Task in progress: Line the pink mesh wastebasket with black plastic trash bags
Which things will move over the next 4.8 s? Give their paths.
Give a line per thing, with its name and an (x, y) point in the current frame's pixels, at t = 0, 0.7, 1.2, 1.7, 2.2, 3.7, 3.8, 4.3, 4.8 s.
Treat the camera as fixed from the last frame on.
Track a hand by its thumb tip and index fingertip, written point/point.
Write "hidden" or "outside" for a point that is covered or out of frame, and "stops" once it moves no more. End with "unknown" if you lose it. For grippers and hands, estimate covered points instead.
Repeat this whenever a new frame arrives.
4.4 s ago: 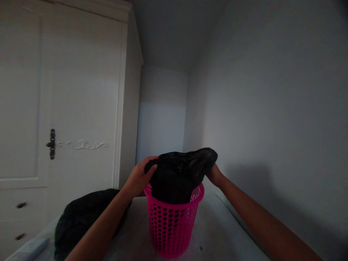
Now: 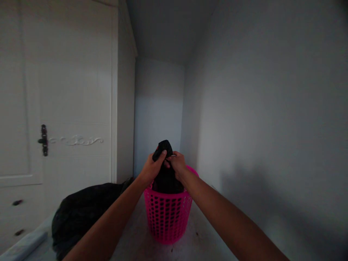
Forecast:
filled black trash bag: (166, 176) (166, 177) (167, 177) (167, 180) (165, 179) (168, 154) (177, 139) (219, 160) (219, 195)
pink mesh wastebasket: (168, 212) (168, 212) (168, 212) (168, 212) (168, 212) (170, 200) (170, 199) (161, 195) (161, 195)
left hand: (170, 150)/(167, 160) (171, 153)/(166, 153) (168, 156)/(164, 157) (164, 155)/(160, 157) (162, 153)/(159, 156) (165, 221)/(148, 195) (165, 221)/(148, 195) (161, 216)/(141, 196) (161, 216)/(141, 196)
right hand: (165, 155)/(167, 155) (164, 159)/(162, 157) (167, 155)/(168, 155) (164, 169)/(162, 166) (164, 169)/(164, 153) (180, 137)/(179, 133) (192, 124)/(193, 120) (222, 144)/(224, 144) (222, 179)/(222, 179)

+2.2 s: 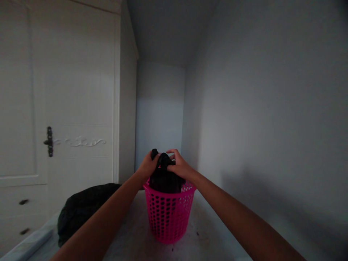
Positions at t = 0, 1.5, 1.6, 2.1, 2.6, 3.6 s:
filled black trash bag: (165, 178) (169, 154) (177, 140) (219, 161) (220, 195) (221, 217)
pink mesh wastebasket: (169, 212) (171, 200) (171, 198) (162, 195) stops
left hand: (162, 153)/(160, 157) (165, 221)/(149, 194) (165, 221)/(149, 195) (162, 215)/(142, 196) (162, 216)/(142, 196) (141, 195)/(144, 189)
right hand: (165, 169)/(165, 154) (180, 138)/(179, 134) (192, 125)/(193, 122) (222, 145)/(224, 144) (222, 180)/(222, 179) (183, 189)/(180, 192)

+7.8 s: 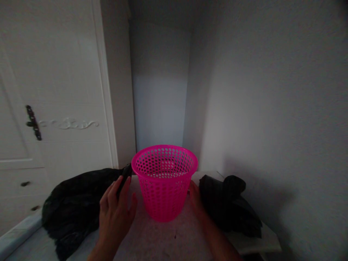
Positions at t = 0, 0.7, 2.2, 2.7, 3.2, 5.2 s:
empty black trash bag: (80, 207) (95, 185) (162, 149) (162, 172) (160, 177) (162, 173)
pink mesh wastebasket: (164, 183) (161, 204) (161, 204) (161, 204) (161, 204) hidden
left hand: (134, 195)/(130, 179) (70, 175)/(75, 173) (141, 145)/(135, 137) (131, 180)/(132, 173) (131, 175)/(134, 170) unknown
right hand: (187, 181)/(182, 183) (193, 188)/(193, 182) (180, 145)/(179, 142) (197, 166)/(197, 165) (192, 165)/(192, 162) (181, 175)/(177, 176)

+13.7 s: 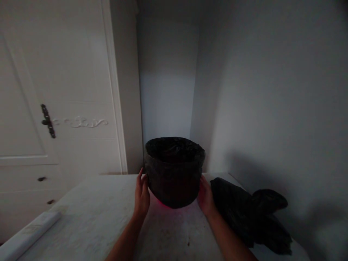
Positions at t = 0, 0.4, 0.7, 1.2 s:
empty black trash bag: (174, 173) (173, 172) (172, 168) (171, 157)
left hand: (146, 178)/(142, 169) (149, 180)/(141, 167) (152, 183)/(138, 167) (152, 175)/(145, 159)
right hand: (200, 179)/(196, 173) (198, 179)/(195, 172) (200, 180)/(205, 164) (202, 166)/(207, 152)

